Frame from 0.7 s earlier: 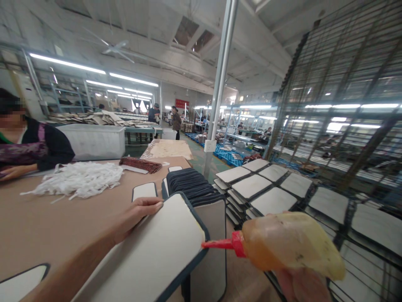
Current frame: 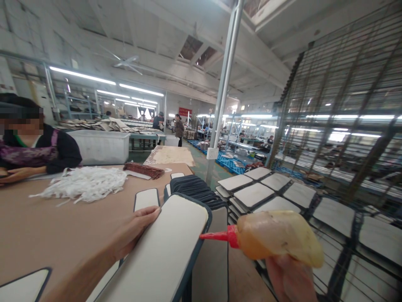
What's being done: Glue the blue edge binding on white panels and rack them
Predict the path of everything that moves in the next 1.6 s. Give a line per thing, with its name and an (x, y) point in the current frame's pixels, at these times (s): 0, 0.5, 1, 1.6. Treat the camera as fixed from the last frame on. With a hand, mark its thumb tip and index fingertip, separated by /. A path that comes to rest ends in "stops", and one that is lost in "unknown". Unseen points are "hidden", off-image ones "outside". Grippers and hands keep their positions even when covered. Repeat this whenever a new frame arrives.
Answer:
yellow glue bottle with red nozzle: (271, 236) (265, 235) (262, 234) (261, 230)
white panel with blue binding: (162, 254) (159, 255) (161, 249) (170, 236)
left hand: (167, 211)/(163, 217) (166, 208)/(163, 212) (169, 200)/(166, 205) (175, 188)/(174, 191)
right hand: (274, 249)/(283, 231) (269, 245)/(270, 224) (266, 245)/(264, 225) (266, 239)/(266, 216)

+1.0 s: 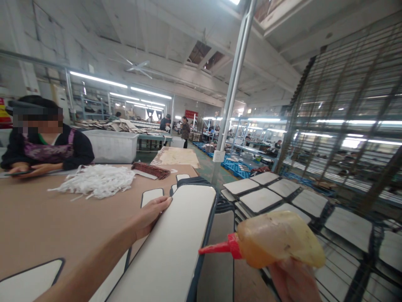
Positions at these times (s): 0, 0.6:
white panel with blue binding: (170, 248) (178, 236)
left hand: (178, 200)/(175, 204) (183, 189)/(182, 191)
right hand: (277, 251)/(275, 231) (278, 245)/(277, 222)

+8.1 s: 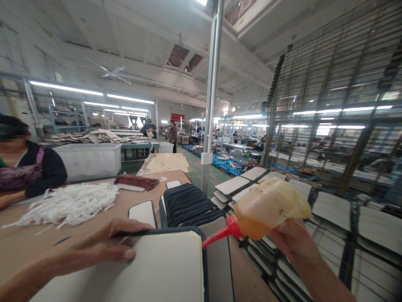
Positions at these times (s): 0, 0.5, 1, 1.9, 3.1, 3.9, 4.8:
yellow glue bottle with red nozzle: (266, 210) (264, 214) (268, 225) (273, 234) (276, 218) (263, 219) (251, 224)
white panel with blue binding: hidden (139, 272) (133, 279) (126, 284) (153, 250) (159, 246) (159, 250)
right hand: (275, 218)/(265, 193) (271, 223)/(261, 193) (271, 233)/(263, 205) (277, 242)/(267, 207) (279, 227)/(288, 208) (266, 227)/(276, 206) (257, 231)/(259, 213)

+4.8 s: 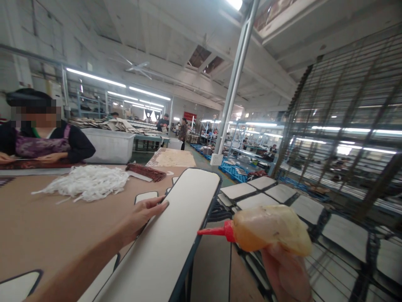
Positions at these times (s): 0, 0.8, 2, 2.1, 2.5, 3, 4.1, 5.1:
yellow glue bottle with red nozzle: (265, 229) (259, 236) (250, 236) (249, 236) (241, 201) (232, 234) (215, 213) (216, 246)
white panel with blue binding: (168, 237) (173, 231) (171, 221) (171, 222) (181, 229) (173, 227) (165, 234) (157, 240)
left hand: (173, 204)/(176, 198) (181, 194)/(181, 194) (174, 186)/(173, 188) (173, 189)/(172, 188) (183, 201)/(183, 203) (175, 212)/(174, 196) (163, 214)/(170, 197) (155, 220)/(160, 200)
right hand: (272, 237)/(274, 220) (262, 246)/(267, 217) unknown

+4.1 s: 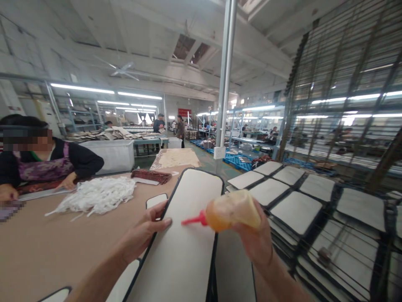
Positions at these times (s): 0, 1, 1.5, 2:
yellow glue bottle with red nozzle: (230, 211) (238, 246) outside hidden
white panel with blue binding: (182, 239) (175, 246) (261, 246) (340, 246)
left hand: (177, 220)/(180, 200) (169, 228)/(171, 205) unknown
right hand: (230, 226)/(239, 199) (248, 255)/(246, 216) unknown

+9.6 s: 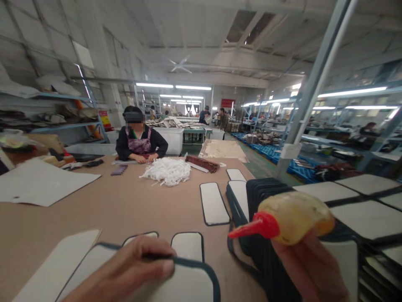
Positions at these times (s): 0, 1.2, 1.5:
yellow glue bottle with red nozzle: (290, 218) (263, 215) (274, 221)
right hand: (306, 218)/(297, 204) (271, 210)/(261, 191) (284, 210)/(268, 196)

